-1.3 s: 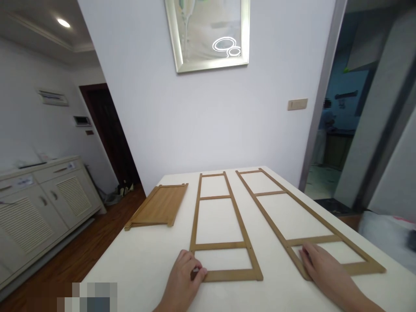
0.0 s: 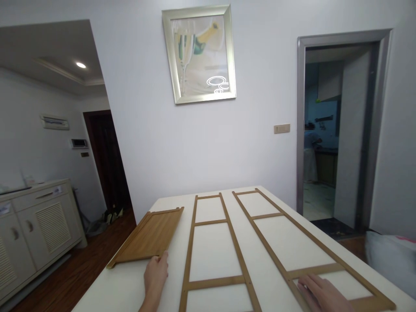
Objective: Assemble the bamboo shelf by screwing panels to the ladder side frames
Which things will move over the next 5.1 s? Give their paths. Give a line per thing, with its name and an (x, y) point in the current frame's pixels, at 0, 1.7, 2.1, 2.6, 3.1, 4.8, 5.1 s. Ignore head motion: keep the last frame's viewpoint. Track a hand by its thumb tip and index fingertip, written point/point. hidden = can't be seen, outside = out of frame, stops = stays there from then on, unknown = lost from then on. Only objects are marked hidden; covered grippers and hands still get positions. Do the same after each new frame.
bamboo shelf panel: (151, 235) (247, 262) (247, 262) (246, 264) (248, 250) hidden (257, 249)
left hand: (167, 248)/(166, 262) (220, 287)/(214, 290) (212, 299)/(204, 294) (198, 307)/(201, 294) (201, 260)/(202, 258) (171, 253)/(170, 252) (160, 260)/(156, 252)
right hand: (299, 283)/(297, 284) (313, 288)/(297, 275) (310, 286)/(297, 276) (312, 288)/(295, 274) (314, 264)/(301, 251) unknown

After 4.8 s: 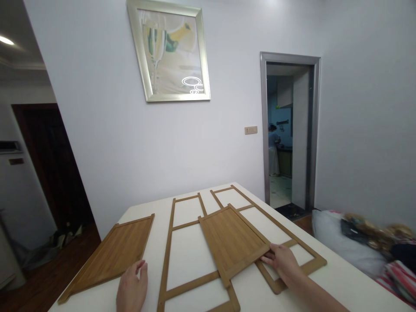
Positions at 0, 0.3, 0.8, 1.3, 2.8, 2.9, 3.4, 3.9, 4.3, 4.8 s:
bamboo shelf panel: hidden (231, 240) (218, 222) stops
bamboo shelf panel: (116, 252) (116, 252) (116, 252) (116, 251) (220, 262) (221, 262) (225, 272) (224, 271) (224, 269) (223, 252)
left hand: (144, 264)/(144, 263) (132, 275)/(127, 267) (136, 271)/(131, 271) (136, 262)/(128, 258) (168, 242)/(166, 256) (170, 247)/(170, 255) (186, 260)/(186, 260) (191, 290)/(191, 286) outside (199, 292)/(199, 286)

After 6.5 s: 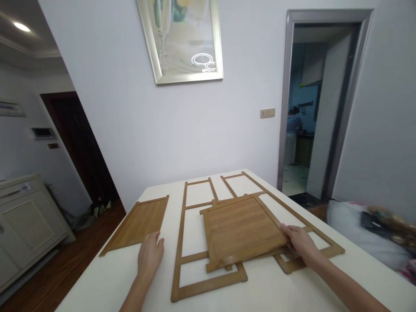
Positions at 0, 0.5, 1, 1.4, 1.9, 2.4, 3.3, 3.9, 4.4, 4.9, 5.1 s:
bamboo shelf panel: (138, 223) (138, 223) (139, 228) (139, 224) (148, 219) (191, 201) (239, 236) (241, 238) (241, 236) (203, 202) (186, 201)
left hand: (161, 237)/(161, 233) (160, 240)/(154, 235) (158, 242)/(154, 246) (151, 235)/(148, 239) (148, 226)/(147, 220) (152, 212)/(152, 211) (208, 242)/(207, 246) (213, 253)/(210, 242) (221, 262)/(225, 249) (186, 230)/(189, 232) (167, 225)/(173, 225)
right hand: (281, 222)/(286, 237) (279, 227)/(284, 237) (279, 226)/(280, 228) (278, 227)/(278, 229) (278, 227)/(277, 230) (275, 227)/(273, 229) (263, 242)/(258, 241) (274, 233)/(270, 232) (278, 231)/(276, 231) stops

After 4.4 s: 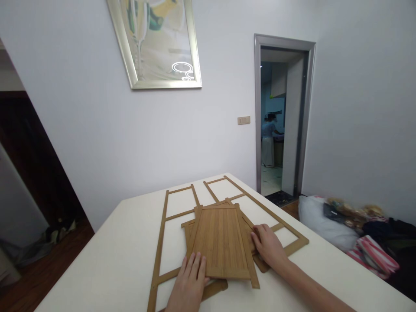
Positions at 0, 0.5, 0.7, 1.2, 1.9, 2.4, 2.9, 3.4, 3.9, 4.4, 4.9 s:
bamboo shelf panel: (189, 232) (189, 232) (189, 232) (189, 232) (189, 232) (189, 232) (189, 232) (221, 238) (220, 241) (209, 244) (114, 231)
bamboo shelf panel: (220, 241) (180, 210) (160, 211) (104, 243) (92, 248) (73, 261) stops
left hand: (201, 272)/(205, 257) (162, 244)/(166, 245) (141, 242)/(148, 240) (103, 263)/(109, 262) (115, 261)/(116, 267) (133, 260)/(136, 255) (129, 264)/(132, 254) (146, 250)/(148, 245) (165, 235)/(170, 237) (164, 239)/(168, 239) (93, 258)/(91, 258)

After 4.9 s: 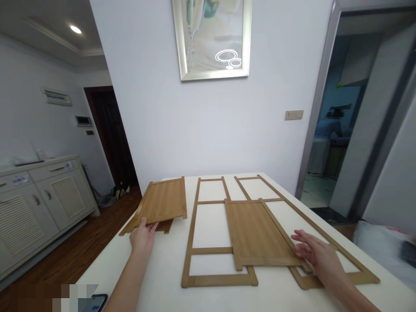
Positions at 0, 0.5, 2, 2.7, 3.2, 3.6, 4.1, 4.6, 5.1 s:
bamboo shelf panel: (257, 231) (257, 231) (257, 231) (261, 233) (276, 233) (290, 229) (297, 229) stops
bamboo shelf panel: (160, 202) (159, 211) (155, 208) stops
left hand: (148, 217)/(147, 217) (141, 221)/(139, 222) (154, 222)/(145, 221) (166, 227)/(162, 223) (177, 226)/(175, 224) (195, 236)/(189, 232) (194, 235)/(189, 233) (193, 233)/(190, 233) (192, 231)/(189, 232)
right hand: (296, 231)/(295, 231) (296, 233)/(295, 233) (290, 244)/(290, 243) (300, 245)/(298, 245) (321, 241)/(321, 243) (333, 240)/(336, 246) (353, 243)/(354, 248) (352, 241)/(351, 248) (354, 241)/(356, 240)

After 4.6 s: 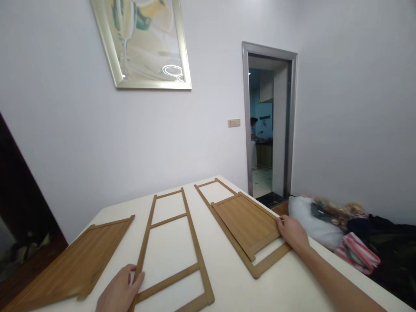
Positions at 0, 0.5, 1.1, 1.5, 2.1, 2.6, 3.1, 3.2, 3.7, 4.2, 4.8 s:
bamboo ladder side frame: (171, 242) (169, 240) (168, 247) (167, 247) (166, 254) (167, 262) (167, 267) (166, 271) (161, 263) (157, 258) (154, 257)
left hand: (140, 268)/(137, 269) (136, 267)/(134, 270) outside outside outside outside outside outside outside outside outside
right hand: (278, 216)/(280, 221) (279, 215)/(280, 214) outside outside outside outside outside outside outside outside outside

